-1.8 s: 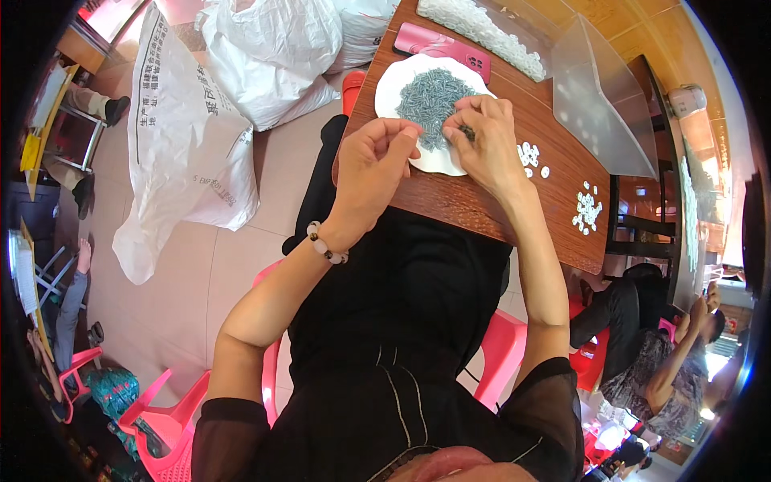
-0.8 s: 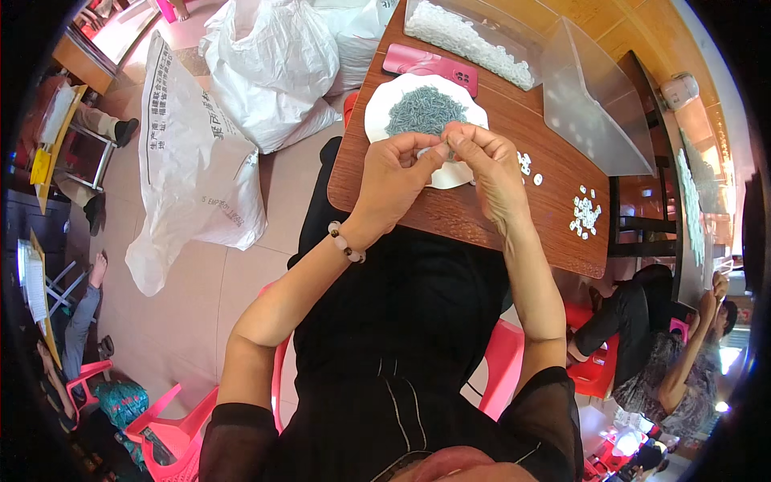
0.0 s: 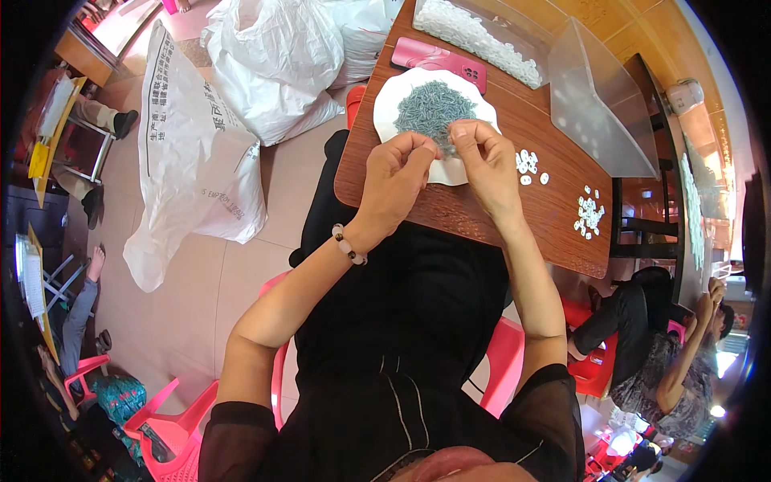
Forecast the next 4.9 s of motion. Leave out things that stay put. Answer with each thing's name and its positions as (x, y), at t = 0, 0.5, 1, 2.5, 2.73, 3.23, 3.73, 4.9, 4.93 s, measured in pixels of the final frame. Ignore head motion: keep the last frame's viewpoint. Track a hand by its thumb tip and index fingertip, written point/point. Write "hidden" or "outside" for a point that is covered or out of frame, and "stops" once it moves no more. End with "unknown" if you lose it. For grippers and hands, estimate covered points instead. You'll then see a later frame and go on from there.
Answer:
white oval two-hole cord lock shell: hidden (419, 157) hidden (436, 189) (435, 190) (433, 189) (435, 189) (442, 192) (442, 192)
left hand: (431, 150)/(439, 158) (437, 157)/(435, 153) (443, 154)/(447, 163) (463, 188)/(459, 196) (462, 189)/(459, 196) (459, 188)/(457, 195) (460, 189)/(459, 195) (470, 190)/(470, 197) (470, 190)/(470, 197)
right hand: (456, 127)/(449, 135) (451, 147)/(449, 151) (460, 160)/(465, 155) (511, 171)/(513, 161) (522, 159)/(518, 147) (514, 151)/(509, 138) (524, 152)/(523, 145) (489, 197)/(479, 183) (489, 198)/(479, 184)

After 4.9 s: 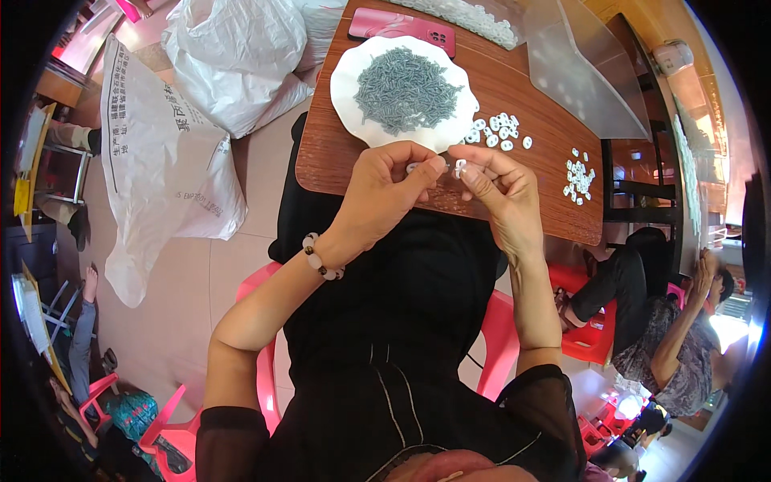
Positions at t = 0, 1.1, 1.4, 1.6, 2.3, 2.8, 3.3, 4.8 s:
small grey metal spring: (448, 165) (453, 174) (452, 177) (452, 175) (449, 179) (450, 178) (455, 174) (464, 174)
white oval two-hole cord lock shell: (412, 167) (416, 172) (418, 174) (415, 173) (415, 175) (415, 177) hidden (433, 161)
small white cord lock plunger: (460, 169) (462, 176) (459, 178) (461, 176) (455, 180) (455, 179) (465, 176) (475, 177)
left hand: (443, 162)/(444, 170) (444, 174)/(442, 179) (444, 176)/(442, 180) (443, 176)/(441, 180) (440, 180)/(437, 181) (442, 177)/(438, 183) (442, 163)/(446, 173) (434, 158)/(445, 148)
right hand: (465, 169)/(454, 155) (466, 177)/(466, 185) (462, 178)/(463, 186) (465, 177)/(465, 185) (458, 181)/(460, 188) (458, 179)/(459, 189) (469, 176)/(468, 185) (478, 178)/(477, 186)

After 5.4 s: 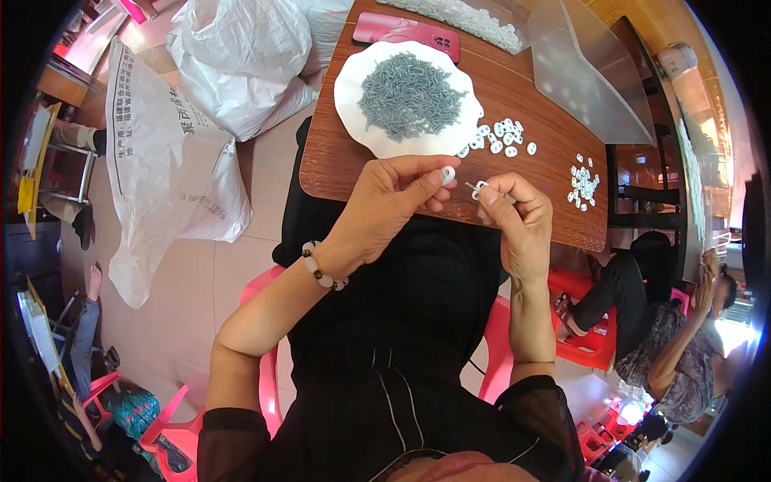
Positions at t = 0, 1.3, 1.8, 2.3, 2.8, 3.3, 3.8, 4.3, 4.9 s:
white oval two-hole cord lock shell: (448, 176) (455, 182) (456, 184) (459, 191) (466, 201) (476, 211) (478, 218) stops
small white cord lock plunger: (479, 190) (477, 194) (474, 193) (470, 197) (473, 206) (484, 216) (483, 222) (482, 224) (479, 215)
left hand: (443, 176)/(454, 163) (447, 179)/(457, 177) (448, 183)/(457, 177) (454, 191)/(460, 183) (463, 196)/(472, 191) (464, 204)/(471, 209) (467, 212)/(474, 216) (471, 223)/(473, 228) (468, 216)/(468, 230)
right hand: (487, 191)/(481, 198) (482, 196)/(483, 206) (477, 195)/(481, 206) (471, 198)/(475, 209) (468, 211)/(475, 195) (476, 232)/(471, 194) (479, 237)/(472, 196) (473, 237)/(455, 203) (472, 229)/(457, 204)

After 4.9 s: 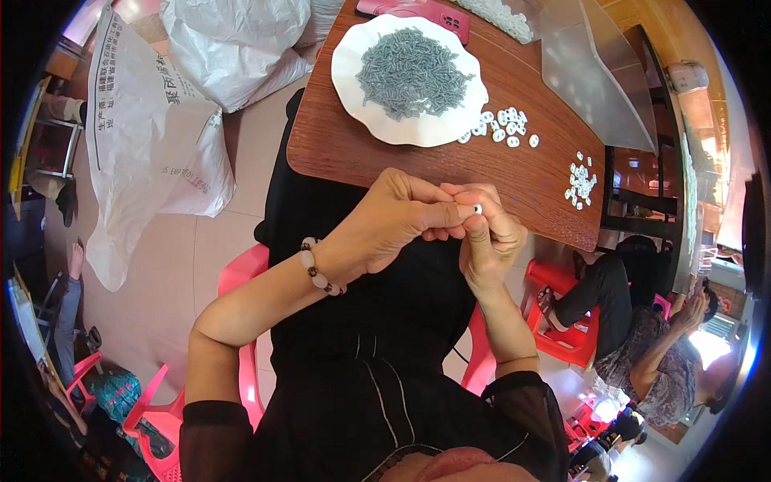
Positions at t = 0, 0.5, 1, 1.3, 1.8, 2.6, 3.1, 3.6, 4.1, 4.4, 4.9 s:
white oval two-hole cord lock shell: (477, 210) (477, 195) (474, 193) (542, 155) hidden hidden hidden hidden hidden hidden hidden
small white cord lock plunger: (480, 206) (478, 198) (475, 197) (543, 157) hidden hidden hidden hidden hidden hidden hidden
left hand: (468, 206)/(467, 221) (466, 189)/(473, 208) (462, 185)/(470, 201) (456, 181)/(469, 190) (454, 184)/(466, 195) (459, 208)/(464, 219) (455, 201)/(461, 213) (457, 201)/(465, 212) (456, 197)/(464, 210) (459, 202)/(465, 209) (396, 96)/(397, 87)
right hand: (472, 221)/(456, 193) (487, 208)/(460, 169) (479, 202)/(459, 169) (544, 156)/(529, 139) (637, 69)/(642, 70) (535, 149)/(535, 142) (502, 143)/(508, 132) (499, 129)/(503, 125) (497, 124)/(503, 119) (497, 121)/(502, 117) (504, 133)/(505, 130)

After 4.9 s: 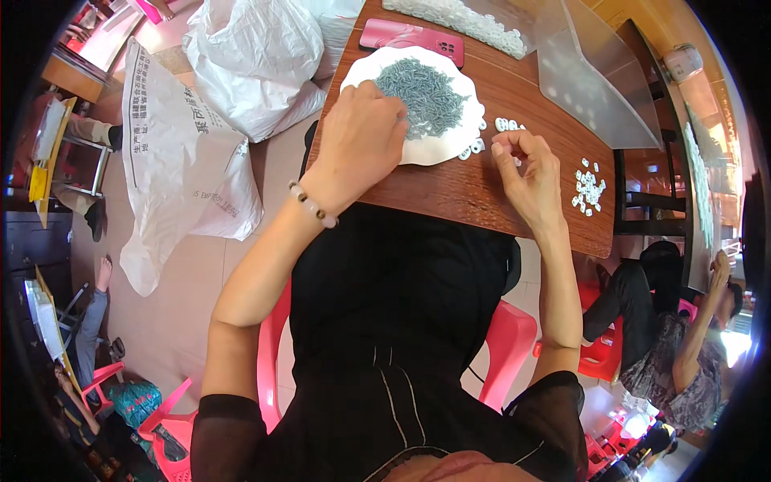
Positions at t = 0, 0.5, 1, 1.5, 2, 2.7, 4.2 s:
small white cord lock plunger: (496, 148) (478, 145) hidden hidden hidden hidden (469, 186)
left hand: (397, 121)/(398, 113) (409, 114)/(404, 113) (409, 120)/(405, 117) (426, 99)/(431, 93) (442, 116)/(448, 102) (449, 152)/(454, 162) (454, 185)/(455, 191)
right hand: (500, 147)/(502, 143) (484, 155)/(488, 151) (450, 131)/(449, 124) (447, 114)/(446, 101) (449, 129)/(449, 118) (466, 160)/(468, 153) (475, 186)/(475, 195)

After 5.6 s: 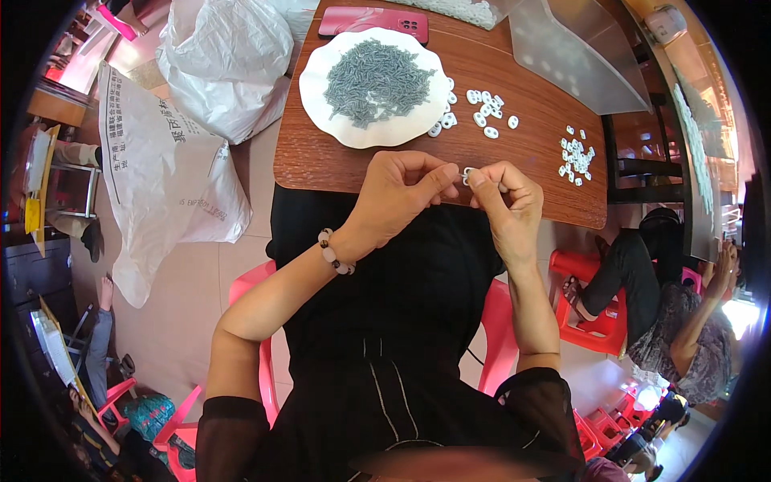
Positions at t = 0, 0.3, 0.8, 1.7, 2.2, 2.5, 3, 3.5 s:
small white cord lock plunger: (467, 176) (466, 176) (465, 180) (472, 177) (541, 168) (541, 167) (516, 175) (499, 182)
small grey metal spring: (460, 176) (459, 176) (457, 180) (461, 174) (532, 163) (533, 162) (508, 172) (492, 178)
white oval two-hole cord lock shell: (492, 133) (492, 133) (492, 133) (492, 133) (488, 143) (486, 151) (481, 163) (483, 169)
left hand: (454, 171)/(458, 178) (454, 175)/(457, 181) (454, 179)/(455, 184) (440, 161)/(449, 177) (492, 151)/(497, 133) (490, 138)/(487, 131) (473, 159)/(479, 164) (481, 165)/(486, 164)
right hand: (473, 174)/(471, 186) (472, 175)/(471, 186) (469, 180)/(468, 190) (476, 177)/(474, 186) (547, 169)/(539, 176) (549, 169)/(541, 178) (526, 175)/(518, 187) (512, 181)/(499, 192)

